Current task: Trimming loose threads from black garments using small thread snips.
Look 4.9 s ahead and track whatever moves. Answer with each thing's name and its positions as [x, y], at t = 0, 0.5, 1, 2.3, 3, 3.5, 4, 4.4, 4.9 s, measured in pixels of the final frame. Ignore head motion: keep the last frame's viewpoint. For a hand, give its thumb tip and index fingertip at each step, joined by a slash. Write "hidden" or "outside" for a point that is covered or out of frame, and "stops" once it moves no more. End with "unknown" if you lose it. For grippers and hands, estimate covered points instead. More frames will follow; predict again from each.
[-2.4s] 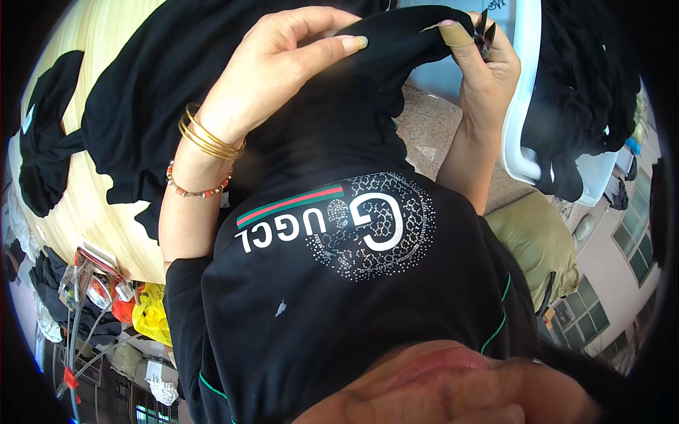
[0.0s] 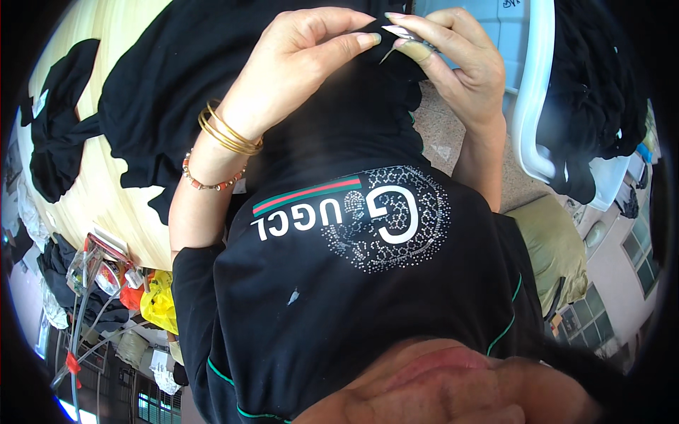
small thread snips: [412, 37] [479, 30] [453, 44] [387, 73] [333, 122] [348, 94] [373, 52] [340, 55] [301, 67]
black garment: [286, 90] [166, 82] [65, 101] [65, 101] [65, 101] [65, 101] hidden hidden hidden
black garment: hidden hidden [283, 75] [281, 60] [227, 92] [258, 100] [198, 109] [217, 104] [244, 112]
right hand: [402, 46]/[400, 11] [456, 20]/outside [458, 62]/[468, 39] [357, 95]/[346, 72] [333, 140]/[335, 126] [334, 122]/[320, 94] [345, 67]/[333, 34] [311, 77]/[301, 48] [284, 77]/[278, 41]

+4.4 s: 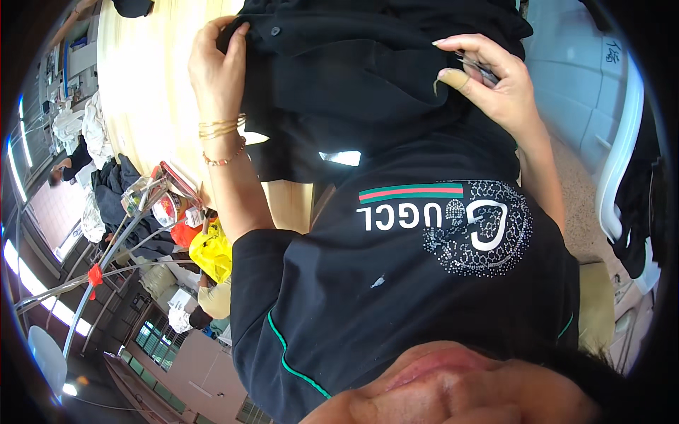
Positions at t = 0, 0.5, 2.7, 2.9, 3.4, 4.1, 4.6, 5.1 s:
small thread snips: [475, 66] [440, 65] [450, 44] [459, 36] [490, 30] [443, 33] [478, 59] [491, 118]
black garment: [350, 74] [374, 90] [399, 86] [401, 87] [387, 75] [388, 78] [379, 87] [373, 84]
left hand: [244, 23]/[231, 18] [371, 56]/[370, 37] [371, 39]/[383, 19] [371, 38]/[382, 18] [348, 33]/[358, 17] [350, 46]/[361, 27] [341, 64]/[338, 41] [287, 57]/[288, 54]
right hand: [445, 77]/[441, 48] [423, 69]/[421, 34] [439, 57]/[427, 17] [444, 51]/[434, 14] [449, 32]/outside [429, 39]/[418, 12] [457, 78]/[470, 50] [495, 106]/[492, 94]

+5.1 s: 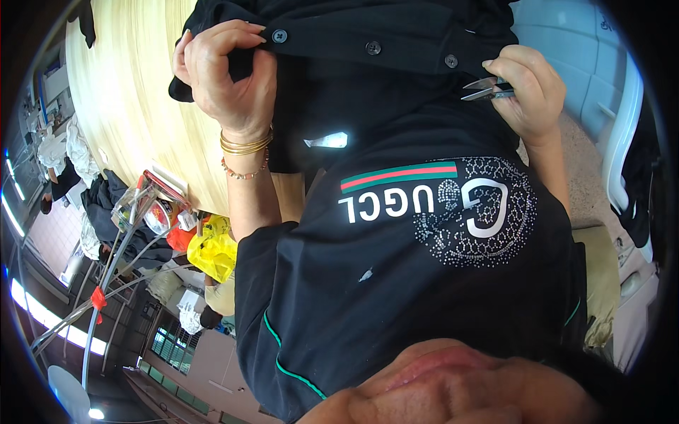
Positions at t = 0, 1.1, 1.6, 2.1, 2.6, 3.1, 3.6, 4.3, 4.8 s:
small thread snips: [490, 88] hidden [528, 32] [548, 40] [526, 23] [485, 41] [460, 46] [395, 56] [465, 10]
black garment: [355, 58] [175, 42] [91, 69] stops
black garment: hidden [382, 51] [382, 51] [423, 15] [331, 53] [336, 67] [339, 71] [336, 83] [334, 65]
right hand: [493, 74]/[490, 62] [535, 31]/[532, 15] [511, 23]/[509, 16] [533, 28]/[540, 12] [511, 15]/[508, 2] [452, 33]/[460, 13] [430, 55]/[431, 28] [397, 67]/[380, 31] [447, 18]/outside

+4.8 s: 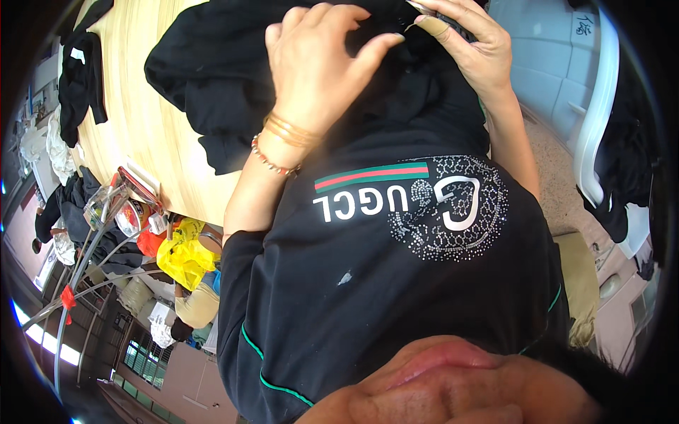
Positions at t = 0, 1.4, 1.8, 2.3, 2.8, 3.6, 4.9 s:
small thread snips: [435, 14] [398, 14] outside [488, 3] [487, 17] [478, 14] outside
black garment: [308, 69] [326, 57] [320, 60] [208, 41] [77, 62] stops
black garment: hidden hidden hidden [350, 45] [350, 45] [292, 15] [290, 37]
left hand: [383, 39]/[364, 19] [342, 6]/outside [332, 6]/outside unknown
right hand: [417, 21]/outside [398, 25]/outside [391, 5]/outside [468, 5]/outside [465, 15]/outside [468, 15]/outside outside

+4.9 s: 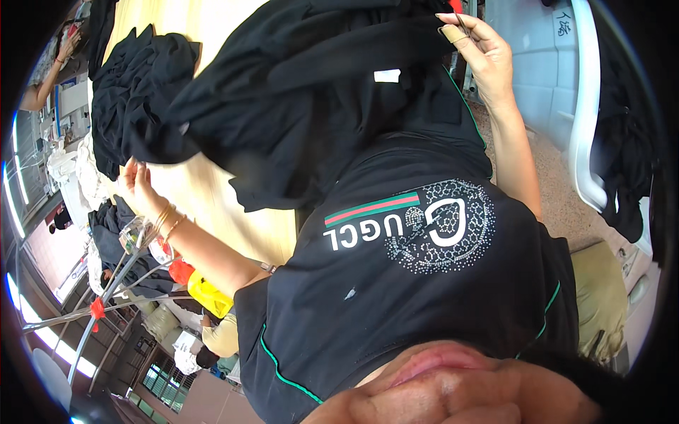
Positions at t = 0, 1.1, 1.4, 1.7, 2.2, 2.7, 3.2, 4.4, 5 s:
small thread snips: [465, 29] hidden hidden hidden hidden hidden [468, 43] [445, 57] [442, 61]
black garment: [302, 90] [176, 118] [300, 134] [327, 85] [293, 98] [310, 100] [304, 101] [300, 105] [300, 105]
left hand: [134, 163]/[126, 155] [117, 142]/[99, 116] [141, 155]/[149, 113] [252, 37]/[248, 16] [411, 81]/[394, 72] [401, 56]/[426, 58] [393, 67]/[405, 65] [395, 66]/[408, 62] [391, 70]/[404, 66]

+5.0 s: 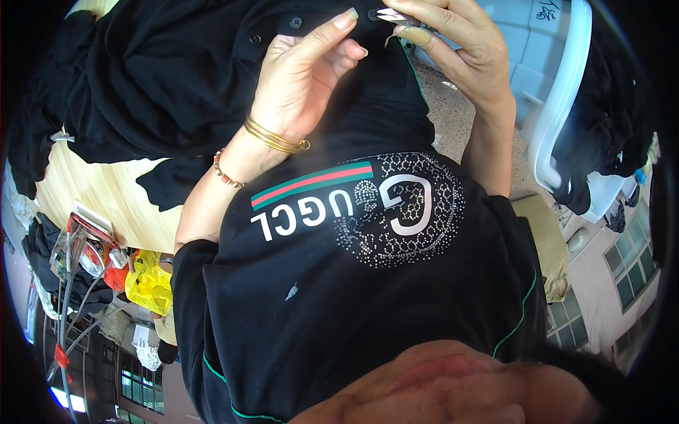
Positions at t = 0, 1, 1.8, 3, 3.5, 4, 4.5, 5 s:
small thread snips: [404, 18] [395, 8] [343, 17] outside outside outside outside outside
black garment: [202, 79] [180, 89] [184, 93] [216, 50] [226, 41] [215, 54] [185, 72] [199, 76]
left hand: [328, 24]/[346, 19] [306, 28]/[329, 35] [316, 31]/[354, 31] outside outside outside [292, 42]/[314, 6] outside
right hand: [398, 33]/outside [393, 19]/outside [352, 24]/outside outside outside outside outside outside

